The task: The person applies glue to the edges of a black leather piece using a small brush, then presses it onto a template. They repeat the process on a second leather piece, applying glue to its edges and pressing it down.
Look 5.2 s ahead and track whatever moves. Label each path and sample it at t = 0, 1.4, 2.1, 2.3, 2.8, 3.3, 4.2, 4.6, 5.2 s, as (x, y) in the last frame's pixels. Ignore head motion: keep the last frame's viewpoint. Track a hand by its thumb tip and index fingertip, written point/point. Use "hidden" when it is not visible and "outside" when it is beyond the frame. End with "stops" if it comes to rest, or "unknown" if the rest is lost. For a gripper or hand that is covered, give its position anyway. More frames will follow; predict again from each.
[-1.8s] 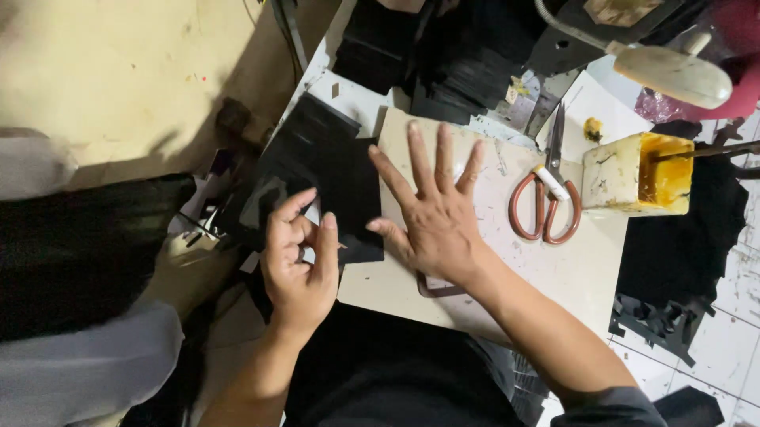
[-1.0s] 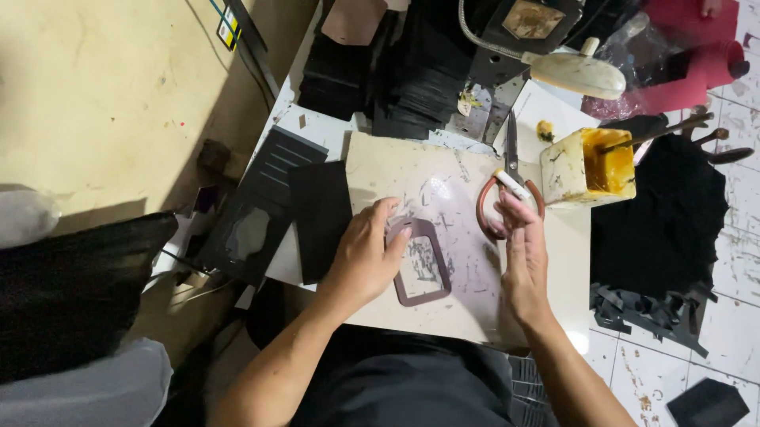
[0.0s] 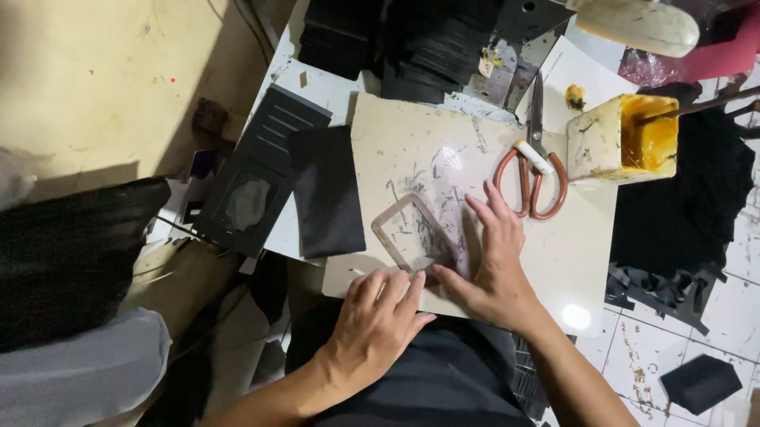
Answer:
brown leather tag frame with window cutout: (414, 240) (426, 268) (505, 205) (508, 206) (513, 208) (489, 204) (416, 237) (405, 232) (420, 250)
left hand: (432, 313)/(423, 271) (425, 318)/(427, 305) (479, 185)/(478, 170) (485, 185)/(487, 168) (492, 187)/(494, 170) (477, 200)/(484, 181) (416, 309)/(412, 273) (389, 288)/(376, 301) (423, 296)/(415, 269)
right hand: (435, 269)/(468, 196) (513, 183)/(506, 142) (518, 216)/(602, 168) (521, 216)/(590, 167) (526, 216)/(581, 166) (527, 211)/(561, 165) (434, 259)/(462, 198) (403, 231)/(406, 171) (355, 191)/(356, 119)

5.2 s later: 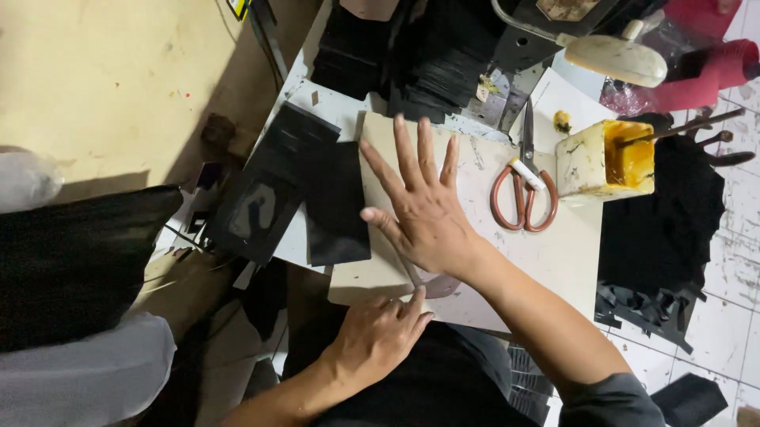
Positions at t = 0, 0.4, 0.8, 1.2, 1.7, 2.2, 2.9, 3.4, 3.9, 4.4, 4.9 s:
brown leather tag frame with window cutout: (427, 267) (433, 253) (435, 252) (436, 244) (427, 262) (472, 247) (508, 240) (520, 219) (516, 215) (499, 208) (514, 213)
small white glue applicator stick: (527, 174) (527, 174) (527, 174) (538, 171) (532, 180) (651, 196) (523, 236) (554, 221) (576, 227) (611, 248) (674, 221)
left hand: (429, 312)/(421, 286) (427, 311)/(422, 285) (439, 309)/(433, 289) (469, 288)/(488, 264) (457, 286)/(462, 270) (473, 221)/(473, 222) (465, 201)/(473, 176) (490, 154)/(476, 123) (512, 198)/(514, 201) (489, 187)/(499, 190) (509, 208)/(519, 194)
right hand: (366, 210)/(368, 143) (381, 220)/(363, 146) (501, 191)/(496, 146) (542, 203)/(557, 178) (545, 197)/(549, 181) (677, 206)/(677, 188) (555, 224)/(534, 221) (602, 209)/(574, 207) (631, 219)/(599, 215) (651, 249)/(637, 235) (725, 224)/(720, 205)

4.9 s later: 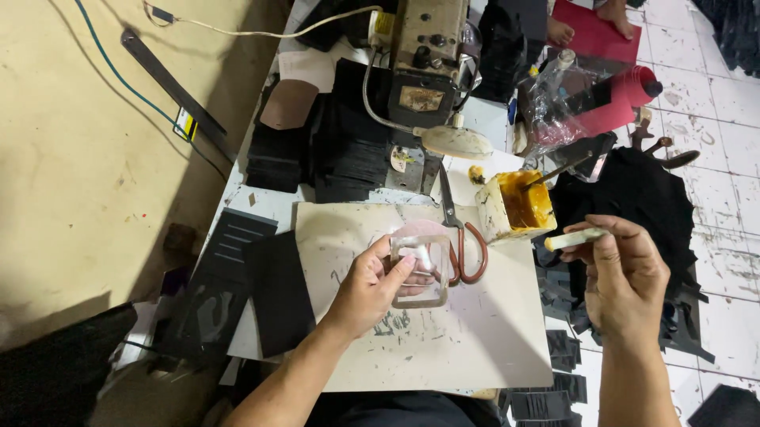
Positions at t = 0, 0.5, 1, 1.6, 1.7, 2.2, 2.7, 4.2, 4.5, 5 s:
brown leather tag frame with window cutout: (419, 264) (432, 281) (447, 282) (426, 291) (427, 294) (421, 294) (424, 297) (432, 300) (431, 299) (428, 293)
small white glue applicator stick: (576, 238) (462, 312) (456, 315) (556, 206) (540, 204) (518, 198) (540, 211) (481, 258) (482, 267) (481, 275)
left hand: (412, 262)/(421, 246) (435, 292)/(442, 269) (428, 305)/(447, 271) (421, 287)/(429, 260) (423, 290)/(431, 264) (419, 297)/(424, 270) (423, 296)/(435, 274) (430, 301)/(440, 282) (429, 300)/(442, 282) (424, 292)/(435, 270)
right hand: (602, 236)/(595, 219) (466, 319)/(467, 302) (459, 324)/(462, 312) (560, 209)/(569, 196) (543, 206)/(548, 198) (523, 197)/(524, 183) (544, 207)/(545, 196) (485, 261)/(492, 237) (485, 269)/(492, 247) (486, 280)/(491, 258)

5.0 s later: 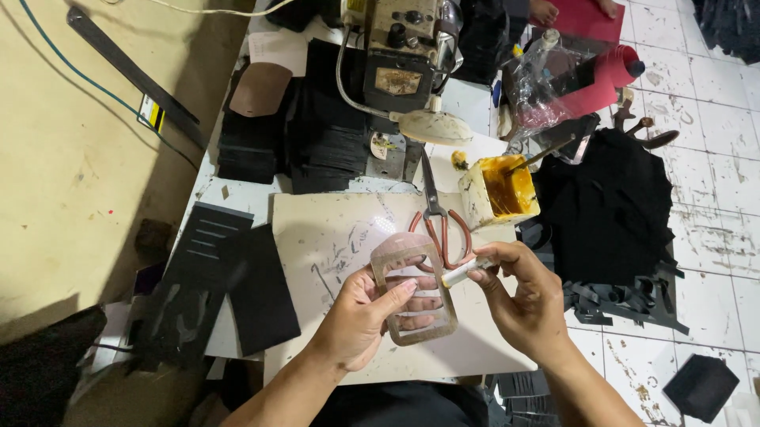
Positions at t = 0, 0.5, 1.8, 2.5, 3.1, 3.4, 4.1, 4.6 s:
brown leather tag frame with window cutout: (413, 289) (408, 284) (409, 284) (411, 292) (409, 289) (408, 285) (398, 275) (391, 271)
small white glue applicator stick: (467, 270) (471, 281) (521, 218) (453, 226) (455, 244) (457, 258) (461, 280) (461, 290)
left hand: (410, 289)/(421, 265) (403, 282)/(413, 259) (408, 289)/(419, 264) (411, 296)/(424, 270) (409, 293)/(420, 264) (405, 289)/(416, 262) (396, 277)/(403, 250) (388, 272)/(395, 242)
right hand: (473, 275)/(477, 252) (475, 286)/(480, 263) (530, 211)/(527, 198) (460, 226)/(463, 205) (460, 244)/(462, 221) (461, 260)/(463, 236) (469, 282)/(473, 262) (467, 295)/(472, 273)

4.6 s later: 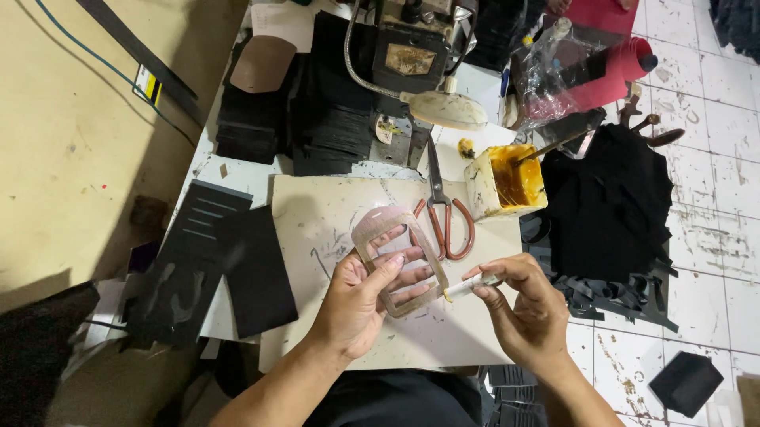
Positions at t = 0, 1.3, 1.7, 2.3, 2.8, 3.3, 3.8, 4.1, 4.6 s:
brown leather tag frame with window cutout: (399, 262) (372, 257) (395, 264) (396, 269) (394, 266) (391, 259) (382, 252) (390, 249) (420, 282)
small white glue applicator stick: (470, 285) (540, 187) (502, 245) (474, 235) (471, 252) (465, 271) (463, 302) (447, 303) (456, 293)
left hand: (396, 263)/(404, 233) (373, 269)/(373, 234) (393, 276)/(393, 240) (394, 283)/(392, 245) (393, 279)/(392, 240) (389, 271)/(387, 234) (380, 262)/(375, 227) (386, 267)/(387, 231) (399, 297)/(415, 261)
right hand: (475, 290)/(483, 269) (548, 187)/(553, 170) (515, 247)/(522, 224) (482, 239)/(491, 217) (478, 253)/(486, 231) (472, 276)/(480, 255) (470, 306)/(478, 283) (459, 303)/(465, 281) (464, 294)/(470, 271)

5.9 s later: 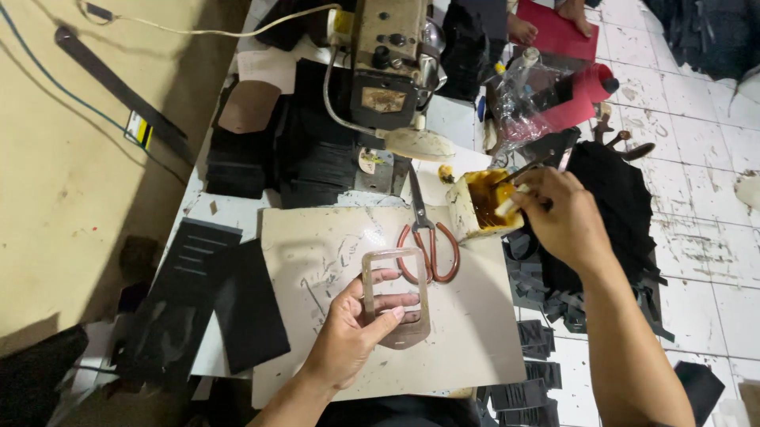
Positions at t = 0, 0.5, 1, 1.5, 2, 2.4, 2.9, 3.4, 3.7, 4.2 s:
brown leather tag frame with window cutout: (395, 298) (408, 305) (408, 308) (408, 306) (408, 305) (406, 299) (398, 287) (388, 280) (385, 278) (379, 276)
small white glue applicator stick: (512, 200) (477, 247) (460, 243) (458, 246) (459, 252) (457, 267) (454, 278) (452, 294) (452, 303) (473, 299)
left hand: (397, 316)/(398, 275) (408, 326)/(408, 272) (409, 328)/(409, 274) (408, 327)/(409, 273) (408, 326)/(409, 272) (407, 319)/(406, 264) (401, 304)/(393, 250) (392, 296)/(381, 244) (389, 295)/(376, 243) (382, 295)/(370, 244)
right hand: (518, 199)/(524, 182) (488, 244)/(493, 224) (468, 242)/(472, 222) (465, 245)/(469, 226) (465, 252)/(472, 231) (464, 269)/(470, 248) (461, 281)/(468, 260) (457, 296)/(464, 278) (458, 308)/(465, 288) (482, 304)/(495, 289)

